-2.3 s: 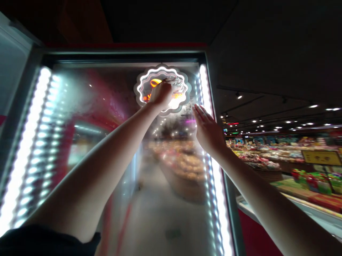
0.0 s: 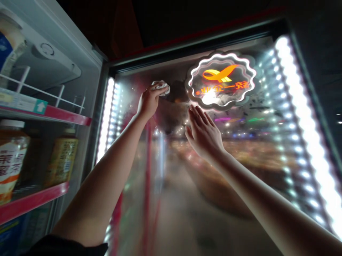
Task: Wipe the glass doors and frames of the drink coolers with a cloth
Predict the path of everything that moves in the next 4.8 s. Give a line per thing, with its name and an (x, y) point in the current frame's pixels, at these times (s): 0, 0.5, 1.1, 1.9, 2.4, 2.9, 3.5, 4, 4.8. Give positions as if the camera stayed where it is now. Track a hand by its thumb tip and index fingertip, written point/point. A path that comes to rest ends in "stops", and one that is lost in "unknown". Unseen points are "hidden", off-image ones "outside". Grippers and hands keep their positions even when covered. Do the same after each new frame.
white cleaning cloth: (162, 87) (154, 88) (133, 93) (136, 79) (121, 95) (119, 101) (125, 106) (141, 102) (162, 97)
left hand: (161, 91)/(171, 86) (151, 92)/(161, 85) (135, 96)/(145, 90) (133, 84)/(142, 78) (119, 101)/(128, 93) (121, 105)/(130, 97) (123, 111)/(132, 102) (138, 107)/(149, 101) (164, 103)/(172, 93)
right hand: (187, 126)/(186, 104) (173, 128)/(169, 107) (167, 129)/(163, 107) unknown

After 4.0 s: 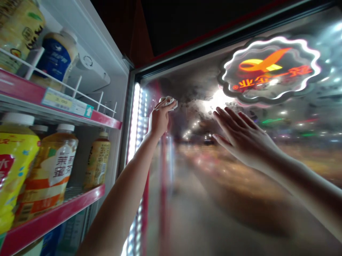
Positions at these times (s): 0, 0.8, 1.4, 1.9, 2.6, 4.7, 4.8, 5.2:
white cleaning cloth: (169, 103) (193, 96) (213, 89) (209, 85) (241, 81) (324, 70) (336, 76) (326, 81)
left hand: (166, 109)/(178, 102) (196, 102)/(204, 91) (207, 100)/(225, 89) (205, 95)/(222, 82) (239, 90)/(261, 75) (317, 83)/outside (330, 87)/outside (321, 95)/outside
right hand: (214, 135)/(213, 109) (264, 126)/(248, 98) (267, 128)/(259, 97) (292, 117)/(287, 80) outside unknown

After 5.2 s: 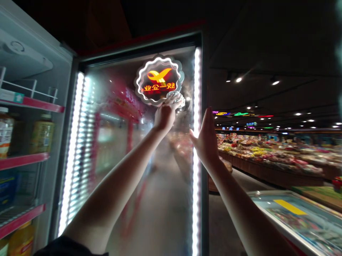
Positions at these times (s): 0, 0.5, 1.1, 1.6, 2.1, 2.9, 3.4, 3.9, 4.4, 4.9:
white cleaning cloth: (175, 100) (174, 99) (170, 116) (169, 117) (164, 120) (148, 107) (136, 108) (128, 109) (121, 109) (113, 110)
left hand: (172, 107)/(187, 97) (170, 106)/(186, 95) (168, 124)/(163, 103) (149, 147)/(147, 131) (144, 148)/(144, 133) (136, 147)/(130, 132) (124, 147)/(113, 132) (117, 151)/(109, 137) (113, 151)/(103, 137) (105, 151)/(92, 138)
right hand: (192, 128)/(207, 107) (195, 131)/(194, 106) (177, 120)/(164, 111) (173, 129)/(166, 114) (170, 128)/(160, 115) (156, 116)/(146, 105) (145, 117)/(136, 108) (136, 115)/(125, 106) (128, 116)/(119, 108) (120, 116)/(111, 108)

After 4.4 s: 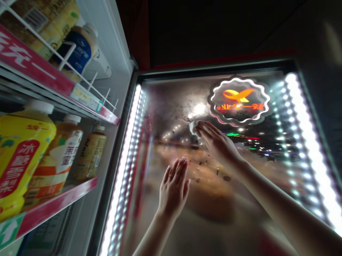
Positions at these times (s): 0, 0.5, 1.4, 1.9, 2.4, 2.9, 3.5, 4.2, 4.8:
white cleaning cloth: (194, 127) (184, 127) (156, 124) (142, 123) (137, 123) (136, 131) (136, 142) (149, 134) (161, 147)
left hand: (184, 178)/(186, 161) (168, 176)/(166, 160) (160, 183)/(158, 164) (160, 184)/(159, 165) (161, 185)/(160, 165) (156, 201)/(149, 178) (156, 203)/(148, 180) (152, 192)/(150, 172) (159, 187)/(157, 168)
right hand: (204, 135)/(193, 125) (194, 135)/(182, 125) (165, 130)/(154, 123) (150, 129)/(141, 122) (139, 129)/(131, 121) (138, 135)/(130, 130) (140, 144)/(132, 139) (155, 141)/(145, 134) (173, 152)/(158, 143)

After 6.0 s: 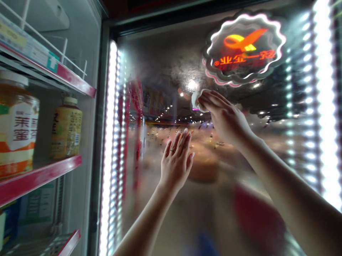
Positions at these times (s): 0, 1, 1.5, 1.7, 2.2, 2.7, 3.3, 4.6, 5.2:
white cleaning cloth: (198, 100) (218, 104) (228, 109) (220, 107) (234, 111) (248, 113) (289, 116) (295, 143) (292, 140)
left hand: (189, 152)/(191, 132) (190, 155)/(190, 134) (197, 156)/(197, 136) (219, 160)/(219, 139) (218, 159)/(221, 139) (218, 158)/(224, 140) (219, 159)/(222, 139) (220, 167)/(224, 148) (220, 167)/(225, 147)
right hand: (209, 112)/(191, 97) (227, 119)/(210, 104) (242, 123)/(220, 112) (235, 119)/(216, 109) (249, 124)/(231, 108) (266, 125)/(246, 111) (291, 132)/(270, 114) (293, 160)/(288, 133) (297, 158)/(287, 131)

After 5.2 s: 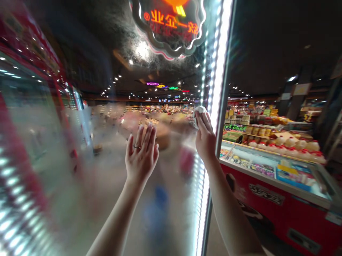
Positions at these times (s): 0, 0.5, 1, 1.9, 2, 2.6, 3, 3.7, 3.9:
white cleaning cloth: (199, 115) (191, 114) (180, 112) (173, 110) (165, 110) (145, 118) (129, 113) (122, 120) (108, 107)
left hand: (154, 144)/(154, 127) (154, 145)/(154, 128) (153, 145)/(154, 128) (153, 146)/(154, 128) (153, 146)/(154, 128) (127, 149)/(118, 130) (126, 150)/(117, 133) (110, 156)/(96, 137) (110, 156)/(97, 137)
right hand: (200, 128)/(197, 109) (194, 127)/(189, 109) (185, 125)/(177, 106) (177, 124)/(168, 106) (173, 123)/(160, 105) (156, 130)/(140, 115) (144, 128)/(122, 112) (136, 130)/(110, 114) (127, 123)/(97, 104)

